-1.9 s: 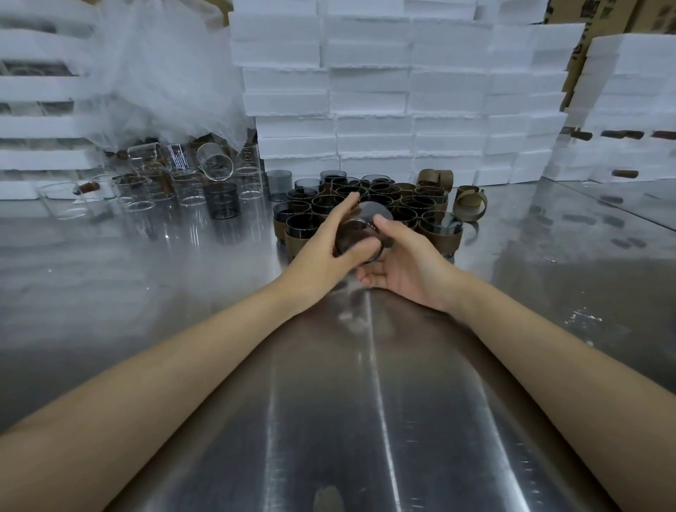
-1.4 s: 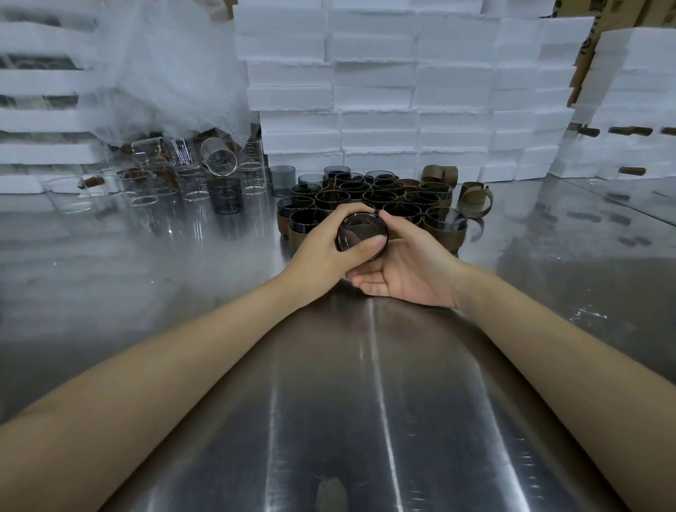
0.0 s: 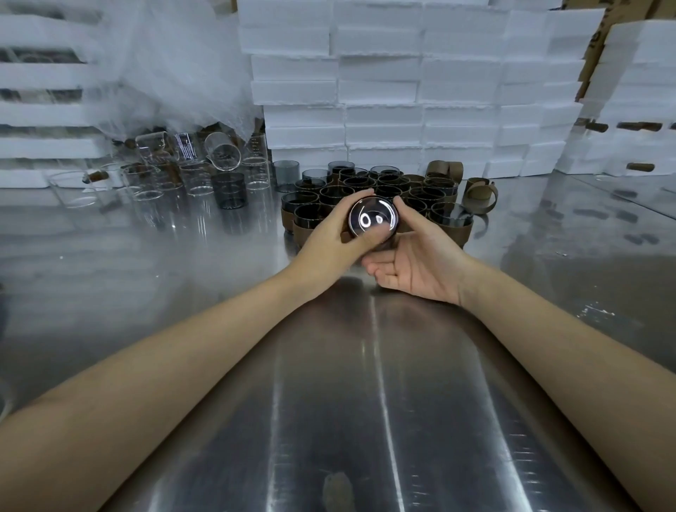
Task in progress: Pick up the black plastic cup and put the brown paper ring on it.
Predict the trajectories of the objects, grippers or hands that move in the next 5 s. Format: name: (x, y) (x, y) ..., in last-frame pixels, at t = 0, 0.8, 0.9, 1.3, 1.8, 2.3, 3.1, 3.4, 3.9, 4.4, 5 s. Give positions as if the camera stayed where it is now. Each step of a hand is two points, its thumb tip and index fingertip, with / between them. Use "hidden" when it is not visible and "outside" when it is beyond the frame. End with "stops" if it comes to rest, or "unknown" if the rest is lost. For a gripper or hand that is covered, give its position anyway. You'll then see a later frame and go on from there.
dark translucent cup: (373, 219) (395, 206) (393, 199) (373, 228) (376, 231) (377, 226) (374, 226) (368, 216) (370, 219) (372, 222) (346, 205)
left hand: (381, 222)/(375, 193) (377, 235)/(403, 221) (401, 246)/(411, 220) (393, 229)/(357, 168) (390, 209)/(398, 224) (377, 212)/(385, 220) (374, 217)/(367, 220) (351, 196)/(368, 205) (405, 239)/(402, 199) (393, 213)/(381, 203) (372, 222)/(321, 180)
right hand: (388, 197)/(354, 245) (374, 240)/(377, 226) (382, 232)/(383, 215) (360, 269)/(379, 240) (372, 263)/(382, 221) (392, 240)/(374, 223) (362, 254)/(365, 204) (364, 256)/(370, 191) (376, 238)/(380, 214) (355, 258)/(380, 233) (387, 214)/(375, 201)

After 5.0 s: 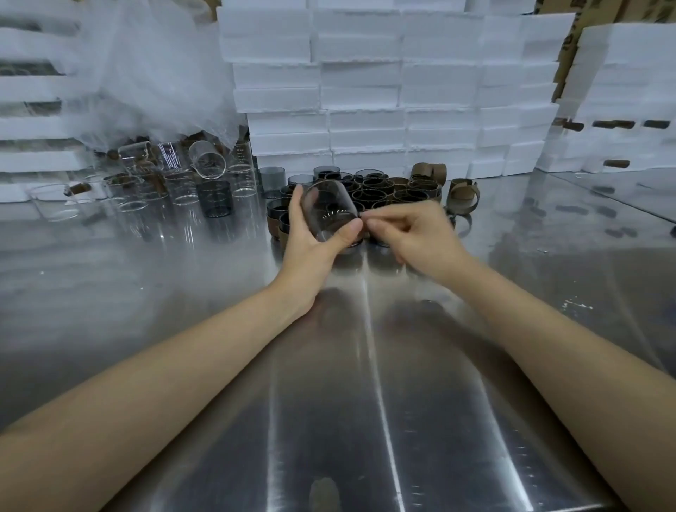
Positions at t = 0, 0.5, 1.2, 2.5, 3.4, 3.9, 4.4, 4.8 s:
dark translucent cup: (330, 210) (338, 222) (360, 235) (376, 244) (366, 232) (360, 235) (366, 234) (366, 217)
brown paper ring: (463, 197) (463, 197) (473, 193) (388, 243) (364, 227) (359, 232) (362, 230) (370, 211)
left hand: (355, 226)/(304, 186) (357, 218)/(335, 186) (367, 227)/(366, 201) (370, 215)/(382, 219) (364, 238)/(367, 211) (355, 242)/(360, 216) (353, 241)/(367, 217) (349, 210)/(355, 200)
right hand: (370, 218)/(357, 206) (469, 227)/(473, 209) (474, 209)/(481, 202) (386, 211)/(376, 191) (383, 211)/(363, 191) (386, 231)/(357, 198) (377, 223)/(363, 216) (377, 199)/(360, 212)

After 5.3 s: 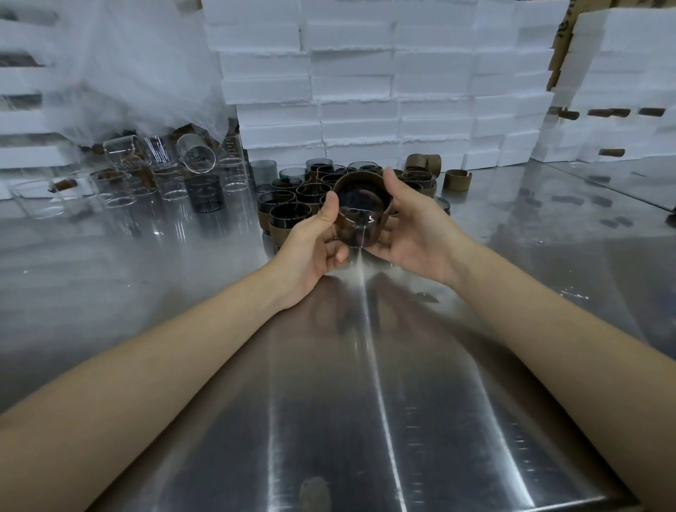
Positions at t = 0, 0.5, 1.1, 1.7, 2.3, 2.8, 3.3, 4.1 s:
dark translucent cup: (361, 208) (361, 209) (346, 212) (354, 226) (355, 228) (354, 225) (350, 234) (346, 231)
brown paper ring: (361, 211) (361, 215) (346, 209) (354, 225) (355, 227) (354, 226) (350, 238) (342, 239)
left hand: (333, 191)/(363, 211) (337, 199)/(354, 212) (354, 244)/(319, 200) (364, 257)/(336, 214) (368, 261)/(338, 216) (365, 254)/(336, 215) (343, 260)/(331, 222) (224, 222)/(192, 207)
right hand: (379, 169)/(353, 193) (384, 178)/(352, 193) (365, 247)/(370, 203) (364, 252)/(377, 208) (363, 254)/(379, 211) (357, 254)/(377, 211) (351, 252)/(357, 224) (359, 240)/(352, 245)

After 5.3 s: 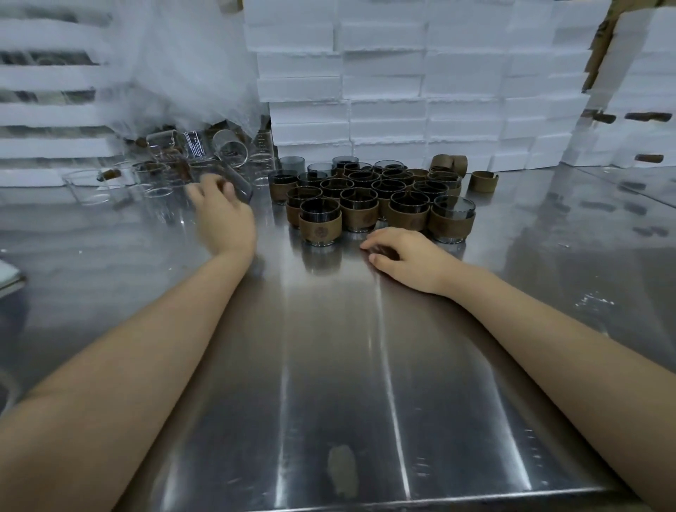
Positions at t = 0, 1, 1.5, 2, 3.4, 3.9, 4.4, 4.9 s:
dark translucent cup: (230, 182) (388, 217) (396, 217) (397, 222) (384, 229) (400, 221) (388, 209) (382, 214)
left hand: (220, 188)/(217, 185) (402, 242)/(390, 198) (394, 242)/(385, 199) (371, 218)/(383, 199) (399, 254)/(383, 204) (378, 231)/(390, 206) (393, 218)/(379, 172) (405, 238)/(388, 180)
right hand: (371, 257)/(360, 246) (376, 250)/(382, 196) (383, 260)/(382, 204) (380, 261)/(381, 206) (383, 245)/(376, 209) (387, 251)/(389, 209) (379, 232)/(361, 223) (401, 186)/(351, 227)

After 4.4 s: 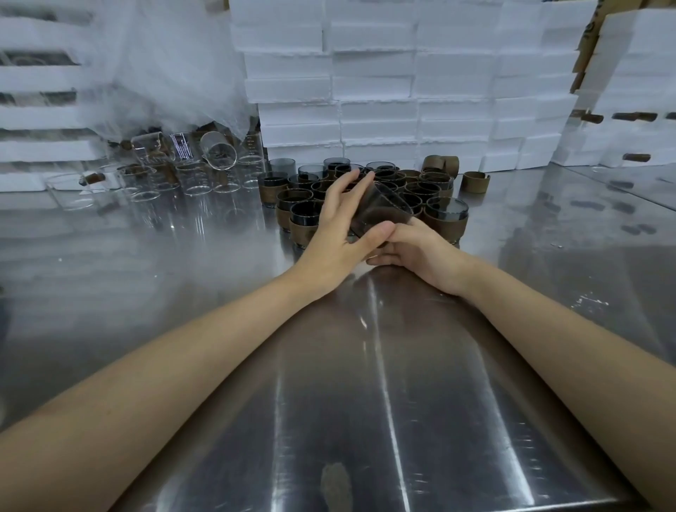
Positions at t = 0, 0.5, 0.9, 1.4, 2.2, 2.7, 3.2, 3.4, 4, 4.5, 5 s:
dark translucent cup: (380, 212) (374, 217) (368, 220) (364, 226) (372, 222) (374, 233) (376, 230) (377, 233) (381, 221) (389, 224) (376, 231)
left hand: (386, 221)/(371, 174) (398, 241)/(380, 182) (369, 206)/(375, 187) (393, 234)/(379, 205) (392, 231)/(382, 203) (364, 205)/(380, 209) (395, 245)/(386, 207) (380, 226)/(382, 205) (341, 217)/(372, 195) (391, 228)/(382, 184) (395, 219)/(401, 223)
right hand: (372, 235)/(354, 226) (394, 188)/(343, 231) (385, 196)/(351, 228) (382, 205)/(356, 224) (388, 207)/(359, 221) (384, 215)/(360, 226) (389, 216)/(364, 227) (388, 214)/(364, 226) (366, 234)/(381, 215) (369, 248)/(370, 225) (368, 266)/(386, 231)

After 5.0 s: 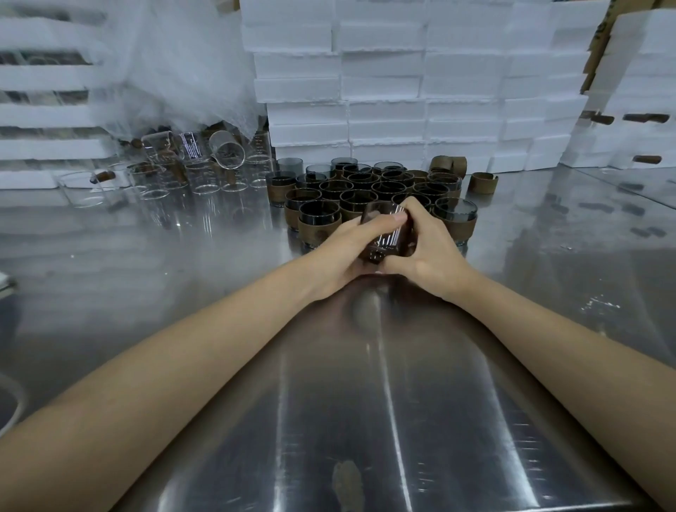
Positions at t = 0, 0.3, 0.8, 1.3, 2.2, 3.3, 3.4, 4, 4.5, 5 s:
dark translucent cup: (386, 231) (386, 223) (384, 228) (365, 209) (377, 211) (387, 218) (388, 218) (374, 211) (382, 227) (390, 230)
left hand: (405, 219)/(410, 223) (400, 216)/(406, 214) (405, 231)/(414, 225) (371, 193)/(384, 215) (376, 194)/(378, 207) (416, 240)/(400, 207) (423, 241)/(397, 204) (397, 212)/(369, 167) (399, 212)/(391, 192) (386, 213)/(394, 200)
right hand: (376, 265)/(395, 231) (391, 261)/(382, 210) (403, 247)/(382, 197) (397, 238)/(382, 200) (369, 245)/(382, 181) (379, 255)/(393, 216) (396, 253)/(392, 214) (513, 211)/(518, 179) (469, 204)/(473, 194) (477, 199)/(477, 205)

